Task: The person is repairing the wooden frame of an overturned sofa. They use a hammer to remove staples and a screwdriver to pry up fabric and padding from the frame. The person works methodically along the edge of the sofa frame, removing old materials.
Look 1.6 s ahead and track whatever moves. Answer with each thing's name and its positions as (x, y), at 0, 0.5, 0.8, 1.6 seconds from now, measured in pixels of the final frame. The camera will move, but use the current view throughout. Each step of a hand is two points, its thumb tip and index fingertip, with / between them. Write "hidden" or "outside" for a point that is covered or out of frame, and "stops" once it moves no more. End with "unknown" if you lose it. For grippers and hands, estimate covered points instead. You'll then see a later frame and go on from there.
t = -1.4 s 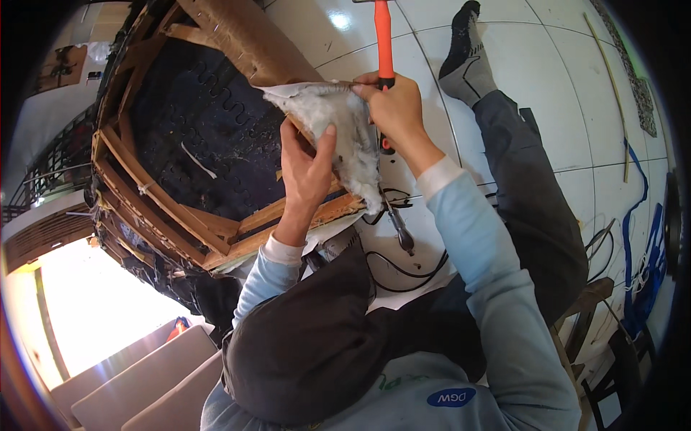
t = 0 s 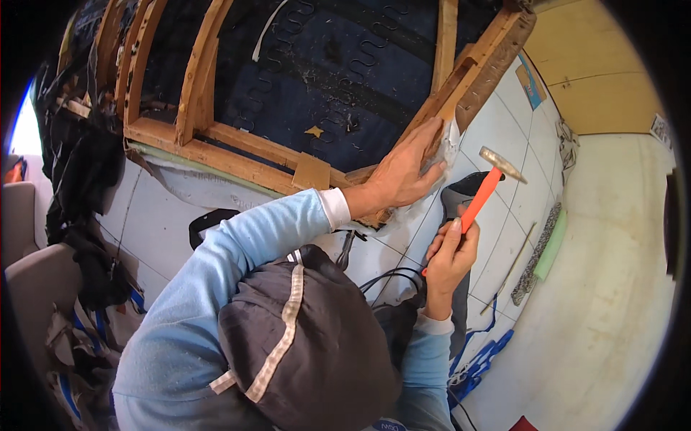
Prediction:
orange-handled hammer: (478, 200) (430, 182) (371, 185) (446, 125)
left hand: (440, 165)/(430, 118) (430, 190)/(419, 136) (428, 190)/(418, 139) (429, 193)/(424, 142)
right hand: (457, 222)/(456, 209) (467, 214)/(450, 183) (443, 205)/(404, 174) (488, 185)/(458, 129)

